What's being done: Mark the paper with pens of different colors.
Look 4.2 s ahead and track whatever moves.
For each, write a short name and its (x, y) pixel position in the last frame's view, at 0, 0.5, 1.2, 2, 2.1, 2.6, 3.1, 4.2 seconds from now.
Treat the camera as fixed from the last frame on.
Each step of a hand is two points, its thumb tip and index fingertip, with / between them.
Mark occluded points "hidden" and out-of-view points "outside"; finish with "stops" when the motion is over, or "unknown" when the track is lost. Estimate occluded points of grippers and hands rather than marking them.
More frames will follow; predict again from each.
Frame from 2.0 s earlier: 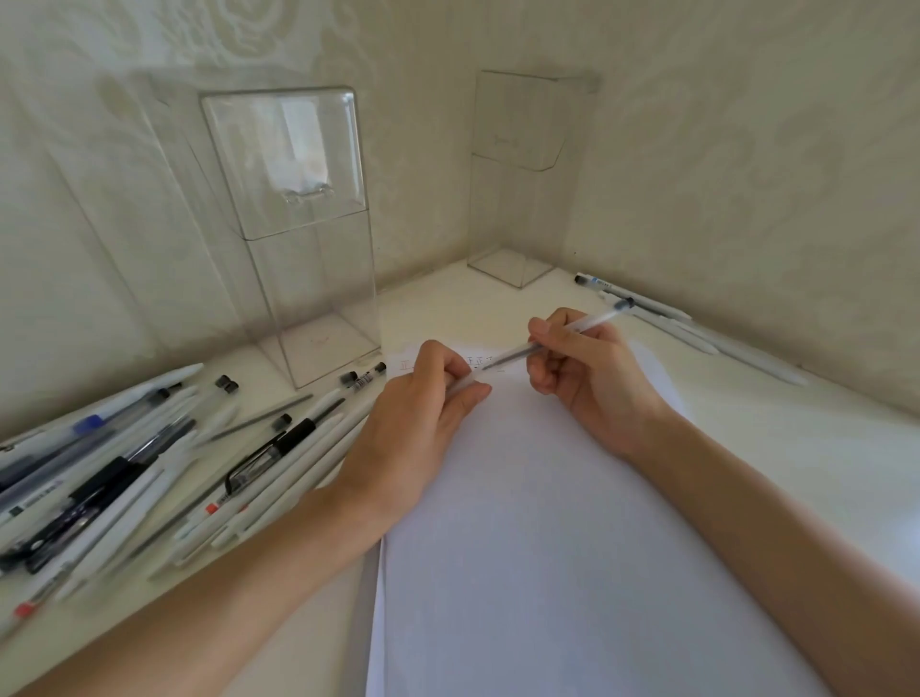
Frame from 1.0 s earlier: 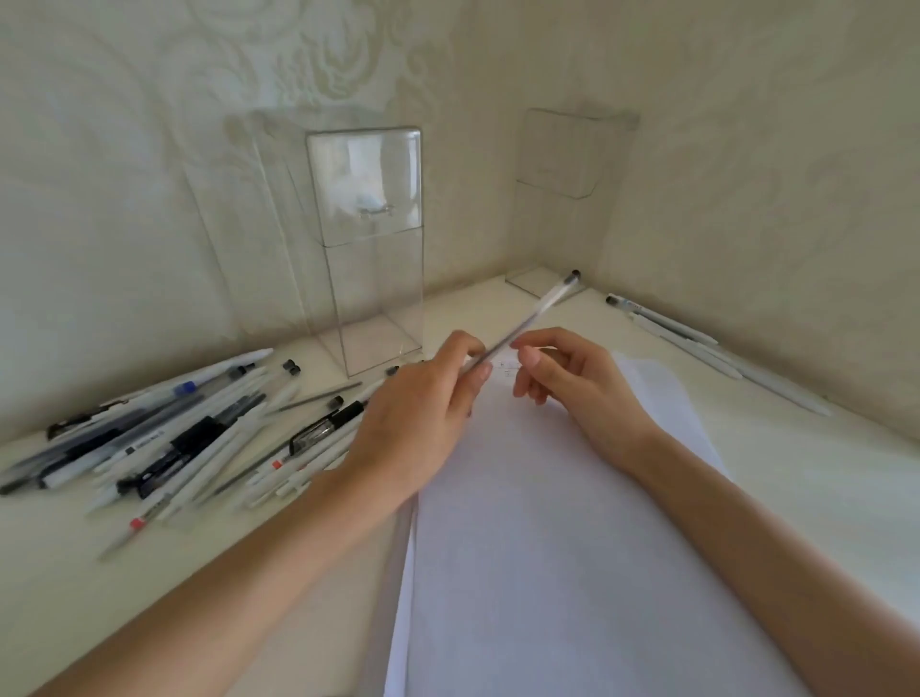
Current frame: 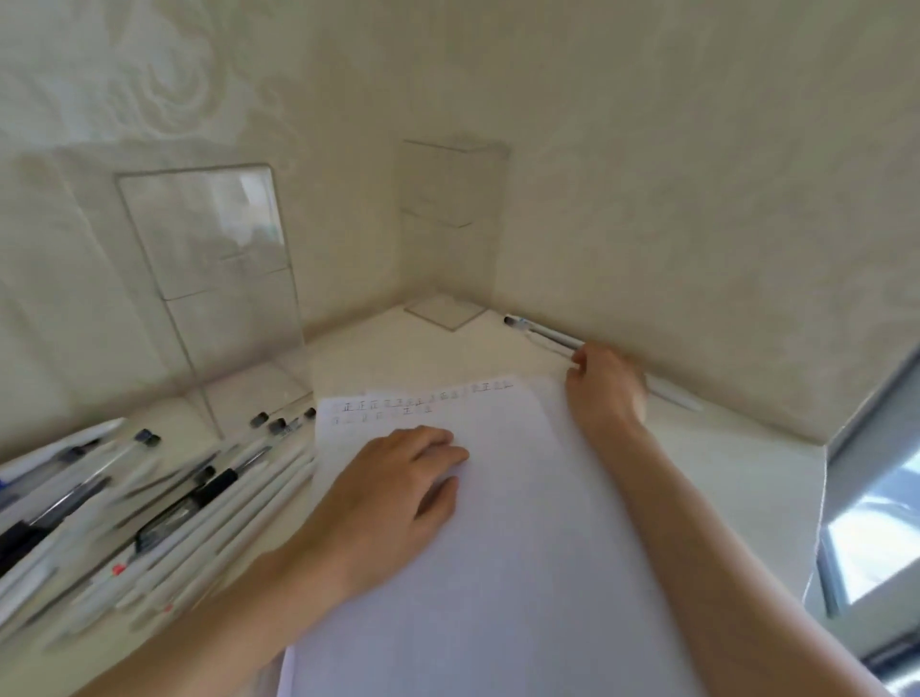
white click pen with blue label: (563, 352) (564, 365) (541, 343) (475, 374) (479, 355) (474, 358) (475, 355) (426, 375)
left hand: (457, 478)/(470, 452) (451, 478)/(464, 464) (454, 475)/(471, 453) (463, 471)/(473, 419) (463, 473)/(471, 421) (460, 473)/(469, 418) (452, 478)/(470, 418) (438, 441)/(419, 402)
right hand: (583, 366)/(576, 355) (556, 350)/(563, 351) (488, 337)/(529, 361) (432, 377)/(455, 382) (446, 380)/(469, 380) (444, 384)/(460, 384) (446, 383)/(464, 383) (461, 356)/(443, 329)

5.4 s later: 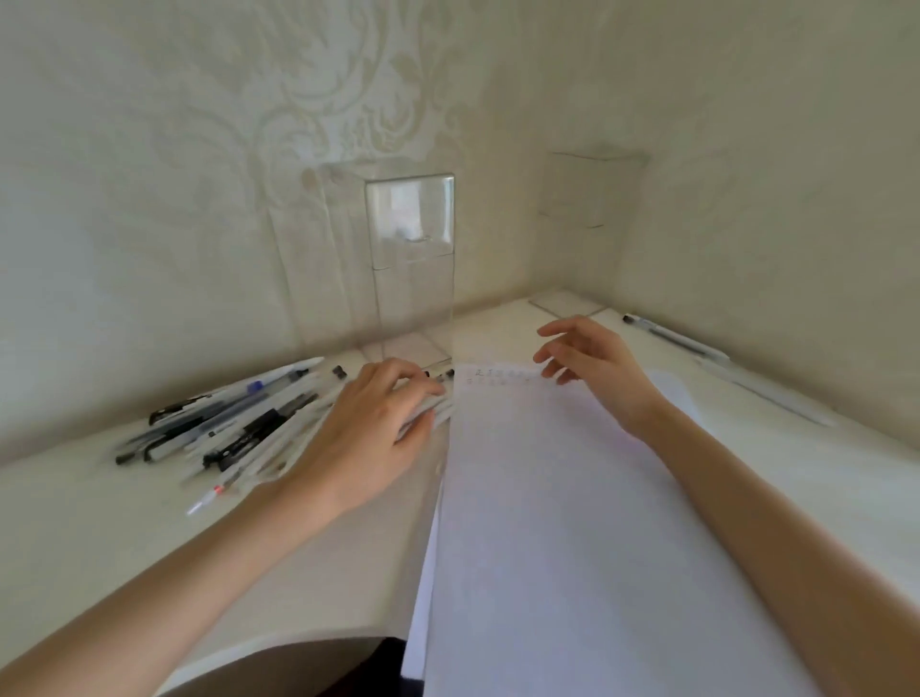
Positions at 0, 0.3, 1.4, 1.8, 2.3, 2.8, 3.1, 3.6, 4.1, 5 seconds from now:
white click pen with blue label: (376, 403) (328, 418) stops
white click pen with blue label: (769, 394) (769, 394) (633, 346) (623, 332) (625, 339) (623, 340) (623, 338) (621, 338) (590, 366) (535, 376)
left hand: (433, 409)/(441, 396) (557, 415)/(570, 411) (556, 424)/(571, 426) (556, 423)/(575, 418) (568, 425)/(591, 392) (568, 424)/(589, 394) (564, 427)/(590, 395) (565, 427)/(591, 395) (572, 417)/(549, 356) (549, 420)/(552, 386)
right hand: (555, 349)/(541, 338) (712, 357)/(702, 342) (563, 340)/(589, 349) (599, 300)/(581, 328) (572, 360)/(591, 361) (575, 361)/(592, 362) (576, 361)/(597, 361) (574, 363)/(594, 363) (590, 349)/(575, 321) (546, 339)/(531, 320)

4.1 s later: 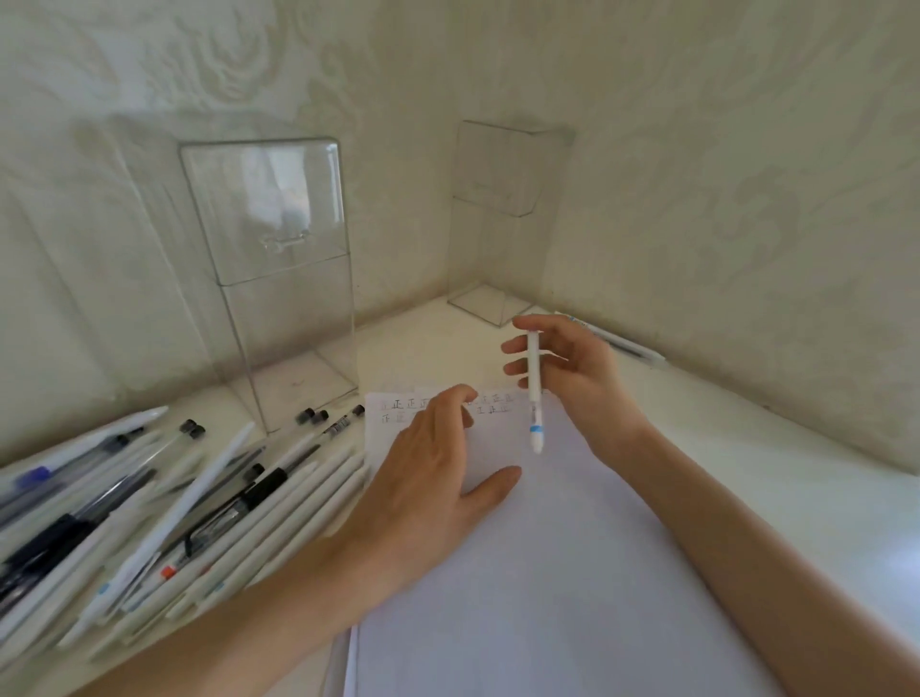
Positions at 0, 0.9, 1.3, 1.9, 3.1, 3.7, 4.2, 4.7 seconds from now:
white click pen with blue label: (535, 388) (474, 415) (219, 472) (213, 495) stops
clear gel pen with black end: (609, 339) (609, 339) (609, 339) (612, 339) (495, 399) (554, 339) (508, 390) (518, 393)
left hand: (524, 464)/(488, 384) (498, 477)/(496, 426) (222, 500)/(230, 483) (533, 516)/(555, 489) (458, 408)/(432, 361) (482, 419)/(443, 373) (470, 420)/(467, 429) (492, 426)/(465, 437)
right hand: (532, 366)/(513, 334) (483, 363)/(462, 338) (469, 401)/(447, 403) (637, 351)/(622, 332) (508, 397)/(504, 387) (526, 359)/(534, 360) (502, 379)/(499, 394) (521, 376)/(495, 406)

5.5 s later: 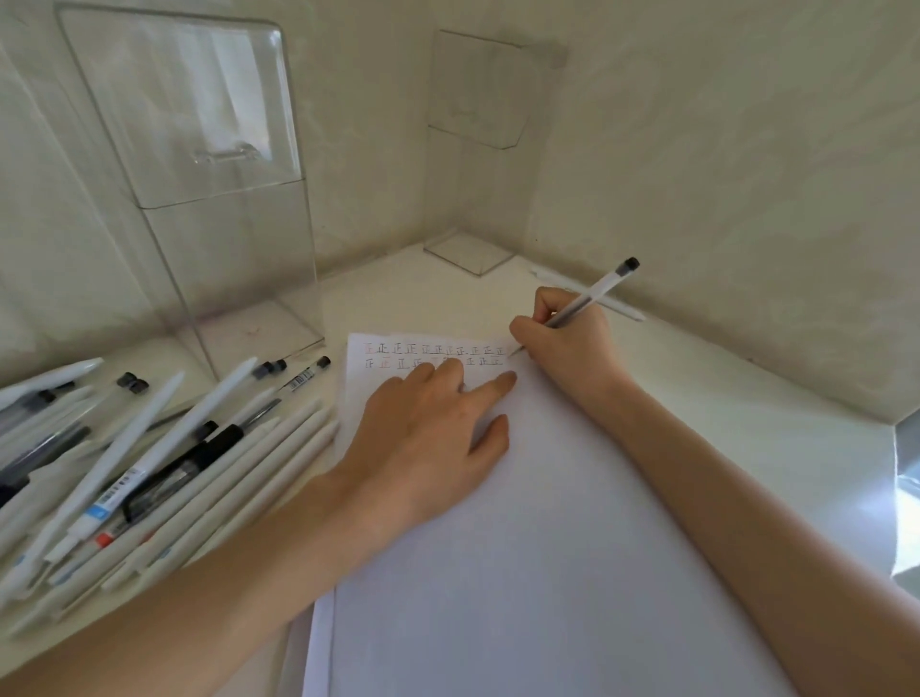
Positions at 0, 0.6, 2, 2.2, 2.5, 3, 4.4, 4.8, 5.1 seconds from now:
clear gel pen with black end: (576, 305) (576, 305) (545, 305) (542, 313) (539, 314) outside hidden hidden hidden
white click pen with blue label: (592, 296) (592, 296) (592, 296) (592, 296) (592, 296) (592, 296) (592, 296) (589, 319) (599, 315)
left hand: (512, 400)/(524, 351) (507, 400)/(518, 349) (492, 368)/(482, 366) (486, 363)/(477, 369) (475, 370)/(464, 386) (828, 609)/(767, 482) (503, 409)/(515, 361) stops
right hand: (519, 328)/(545, 332) (520, 330)/(551, 332) (482, 271)/(487, 323) (518, 279)/(543, 318) (515, 306)/(548, 323) outside (592, 297)/(589, 286) (604, 303)/(592, 279) (576, 304)/(570, 303)

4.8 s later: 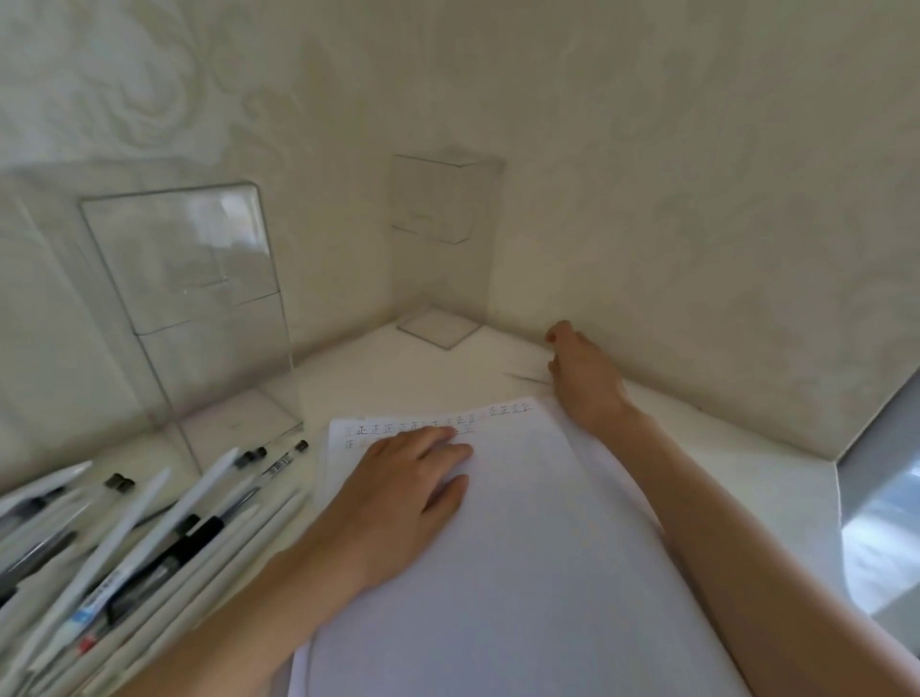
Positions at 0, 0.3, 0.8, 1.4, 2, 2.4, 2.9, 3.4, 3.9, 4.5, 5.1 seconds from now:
white click pen with blue label: (549, 382) (556, 379) (563, 349) (538, 386) (544, 377) (540, 378) (543, 377) (542, 372) (485, 414) (470, 434) (251, 584)
left hand: (464, 477)/(482, 429) (463, 478)/(480, 433) (465, 477)/(481, 434) (463, 473)/(487, 440) (470, 478)/(497, 441) (469, 476)/(498, 442) (467, 478)/(497, 443) (469, 477)/(495, 447) (445, 448)/(451, 427) (507, 512)/(498, 454) (258, 588)/(277, 566)
right hand: (562, 367)/(550, 345) (536, 369)/(533, 368) (498, 345)/(536, 369) (480, 363)/(481, 384) (491, 399)/(509, 407) (490, 400)/(512, 403) (490, 401)/(508, 406) (494, 401)/(517, 402) (508, 383)/(483, 352) (460, 395)/(446, 377) (440, 407)/(422, 370)

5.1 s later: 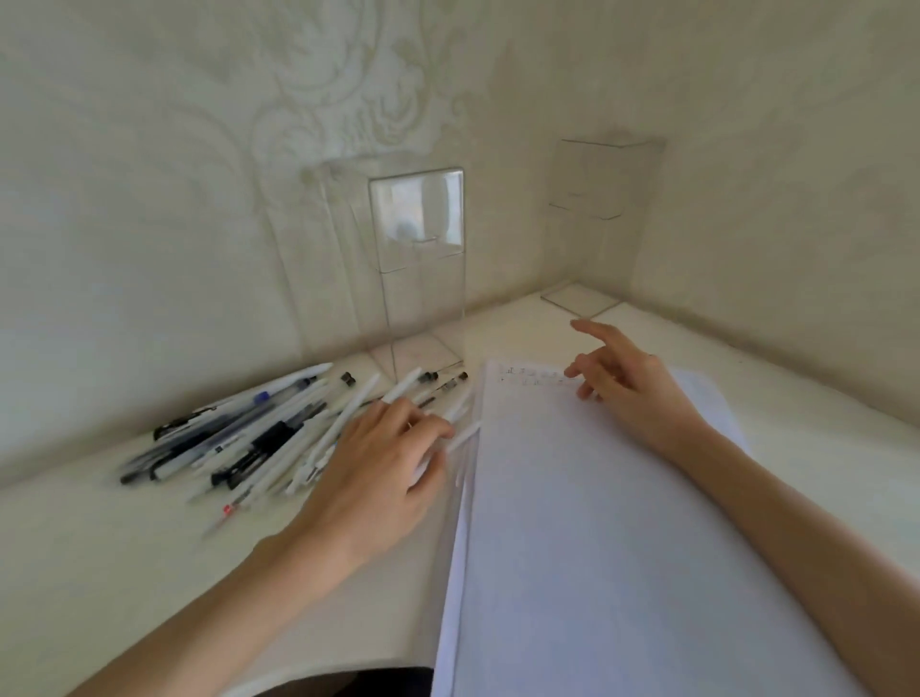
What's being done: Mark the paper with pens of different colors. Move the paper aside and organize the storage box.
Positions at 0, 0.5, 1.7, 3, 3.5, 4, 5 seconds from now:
stack of white paper: (611, 510) (611, 510) (610, 534) (763, 434) (792, 436) stops
clear plastic storage box: (599, 227) (599, 227) (599, 227) (599, 227) (599, 227) (584, 225) (637, 339)
left hand: (442, 451)/(449, 447) (527, 472)/(517, 433) (545, 443)/(535, 409) (572, 449)/(583, 435) (571, 405)/(563, 376) (564, 435)/(551, 414) (637, 432)/(570, 296)
right hand: (579, 358)/(567, 325) (761, 438)/(777, 411) (730, 440)/(742, 388) (709, 491)/(692, 442) (604, 294)/(633, 268) (560, 244)/(634, 219) (654, 377)/(665, 306)

